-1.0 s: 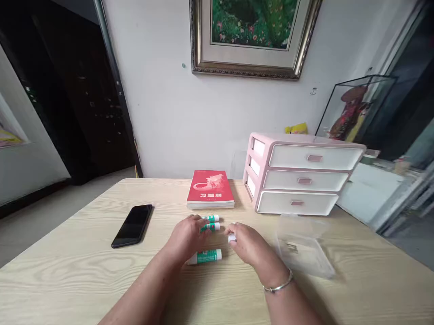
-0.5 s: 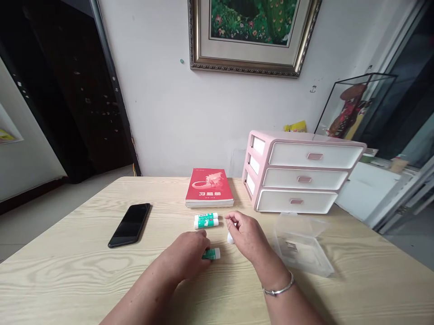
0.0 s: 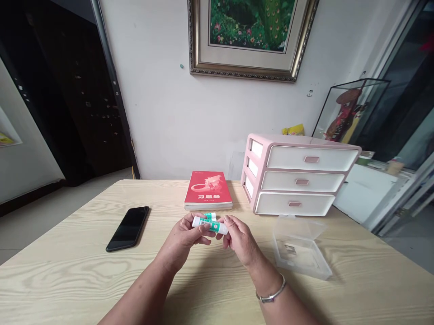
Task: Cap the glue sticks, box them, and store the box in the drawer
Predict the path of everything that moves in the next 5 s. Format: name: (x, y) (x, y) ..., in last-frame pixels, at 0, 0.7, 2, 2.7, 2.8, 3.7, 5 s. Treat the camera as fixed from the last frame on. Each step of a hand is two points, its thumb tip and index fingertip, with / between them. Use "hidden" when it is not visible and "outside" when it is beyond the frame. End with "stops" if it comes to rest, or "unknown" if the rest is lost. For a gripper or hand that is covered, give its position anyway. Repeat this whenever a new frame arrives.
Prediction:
green and white glue stick: (210, 226) (217, 240) (209, 228) (204, 222) stops
left hand: (211, 224)/(205, 219) (226, 242)/(220, 250) (210, 232)/(212, 224) (200, 223)/(201, 214) (199, 222)/(200, 214) (165, 190)/(175, 242) (151, 183)/(163, 240)
right hand: (226, 215)/(217, 223) (225, 224)/(219, 227) (225, 229)/(219, 221) (226, 225)/(225, 213) (227, 223)/(227, 212) (249, 187)/(246, 229) (252, 184)/(245, 231)

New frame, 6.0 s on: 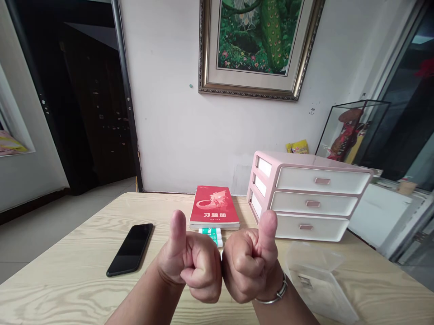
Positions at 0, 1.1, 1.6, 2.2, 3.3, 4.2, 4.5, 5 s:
green and white glue stick: (213, 243) hidden hidden (212, 245) (212, 243) (218, 253) stops
white glue stick cap: (235, 268) (235, 268) (235, 268) (235, 268) (239, 248) (234, 255) (233, 256) (231, 260)
left hand: (178, 207)/(182, 267) (180, 207)/(184, 264) (191, 211)/(190, 265) (209, 254)/(211, 244) (215, 247)/(214, 243) (223, 256)/(224, 256) (223, 257)/(224, 256) (225, 259)/(225, 259)
right hand: (263, 210)/(258, 260) (259, 209)/(255, 260) (257, 208)/(252, 259) (239, 250)/(244, 256) (236, 243)/(233, 235) (234, 248)/(229, 237) (233, 250)/(227, 239) (229, 249)/(226, 248)

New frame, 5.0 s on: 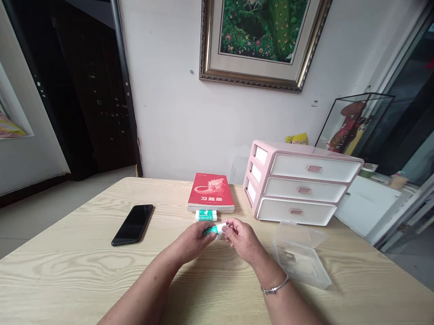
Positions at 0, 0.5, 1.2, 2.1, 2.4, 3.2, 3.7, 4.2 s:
green and white glue stick: (213, 230) (212, 230) (215, 231) (208, 227) (200, 229) (215, 232) (280, 241) (292, 253)
white glue stick cap: (222, 228) (222, 227) (224, 230) (214, 223) (204, 220) (218, 222) (270, 232) (282, 250)
left hand: (219, 233)/(219, 234) (216, 233)/(218, 232) (218, 236)/(221, 231) (216, 221)/(210, 237) (204, 214)/(201, 237) (212, 218)/(223, 228) (215, 221)/(217, 221) (213, 223)/(213, 232)
right hand: (223, 226)/(220, 225) (221, 231)/(218, 223) (225, 222)/(227, 237) (230, 216)/(232, 237) (229, 219)/(231, 238) unknown

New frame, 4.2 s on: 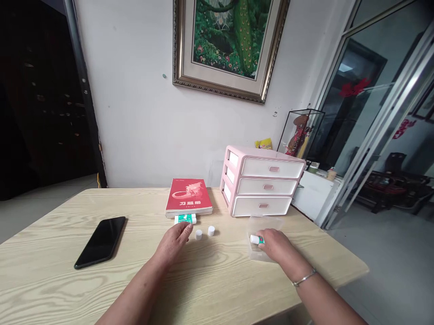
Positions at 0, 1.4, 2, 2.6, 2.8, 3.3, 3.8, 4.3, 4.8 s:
green and white glue stick: (185, 221) (186, 230) (195, 227) (198, 230) (197, 232) (198, 234) (200, 234) (200, 236) (183, 233)
white glue stick cap: (199, 235) (200, 238) (212, 217) (207, 223) (205, 225) (205, 231) (208, 232) (207, 231) (186, 223)
left hand: (193, 225)/(193, 234) (186, 233)/(188, 228) (198, 229)/(201, 228) (200, 231)/(200, 236) (198, 232)/(199, 237) (201, 237)/(202, 239) (197, 238)/(205, 232) (198, 243)/(203, 239) (185, 218)/(184, 241)
right hand: (264, 244)/(260, 242) (201, 239)/(197, 232) (216, 216)/(212, 213) (210, 223)/(205, 215) (208, 226)/(204, 218) (205, 227)/(204, 228) (207, 222)/(208, 232) (210, 220)/(210, 232) (212, 219)/(211, 230)

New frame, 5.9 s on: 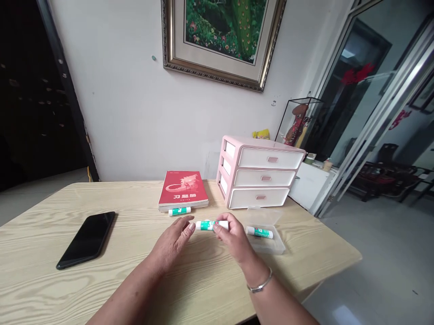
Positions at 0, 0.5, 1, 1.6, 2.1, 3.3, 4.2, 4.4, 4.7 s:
green and white glue stick: (211, 226) (278, 230) (261, 238) stops
green and white glue stick: (180, 211) (180, 211) (180, 211) (179, 211) (181, 218) (190, 226) (190, 229) (187, 230) (190, 228)
white glue stick cap: (224, 225) (275, 226) (253, 237) stops
white glue stick cap: (206, 225) (206, 225) (206, 225) (206, 223) (206, 221) (198, 220) (197, 225) stops
left hand: (193, 225)/(195, 218) (194, 225)/(197, 233) (195, 229)/(193, 241) (174, 226)/(177, 211) (178, 224)/(180, 213) (193, 229)/(190, 238) (194, 232)/(194, 235) (192, 232)/(191, 238) (192, 233)/(194, 231)
right hand: (215, 224)/(217, 222) (273, 232)/(272, 230) (263, 238)/(255, 233) (208, 226)/(206, 218) (207, 219)/(204, 214) (201, 221)/(196, 212) (198, 220)/(196, 220) (196, 226)/(192, 220) (196, 221)/(196, 228)

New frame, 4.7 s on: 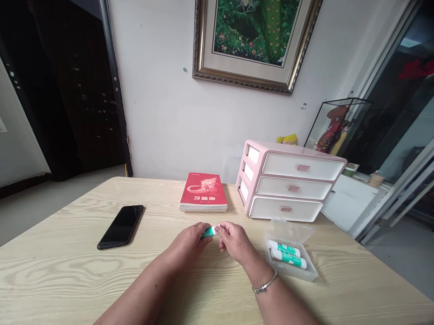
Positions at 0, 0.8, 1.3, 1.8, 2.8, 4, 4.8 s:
green and white glue stick: (284, 248) (284, 248) (284, 248) (284, 248) (284, 248) (228, 243) (228, 240)
green and white glue stick: (289, 258) (289, 258) (289, 258) (289, 258) hidden (226, 250) (226, 248)
green and white glue stick: (209, 232) (197, 232) (192, 231) (208, 233) (291, 259) (224, 262) (225, 257)
white glue stick cap: (272, 245) (272, 245) (272, 245) (272, 245) (272, 245) (215, 239) hidden
white glue stick cap: (276, 254) (276, 254) (276, 254) (276, 254) hidden (214, 249) hidden
white glue stick cap: (217, 230) (203, 225) (194, 222) (211, 220) (279, 255) (212, 261) (212, 256)
clear plastic box with hinged lid: (290, 256) (290, 256) (290, 256) (290, 256) (290, 256) (226, 250) (226, 249)
left hand: (210, 237)/(212, 235) (203, 216)/(196, 239) (194, 215)/(191, 236) (206, 220)/(216, 226) (205, 225)/(206, 217) (215, 239)/(211, 216) (213, 265)/(222, 248)
right hand: (215, 225)/(214, 232) (225, 219)/(222, 235) (223, 220)/(221, 235) (208, 231)/(206, 224) (290, 261)/(282, 250) (244, 244)/(247, 229) (242, 266)/(234, 248)

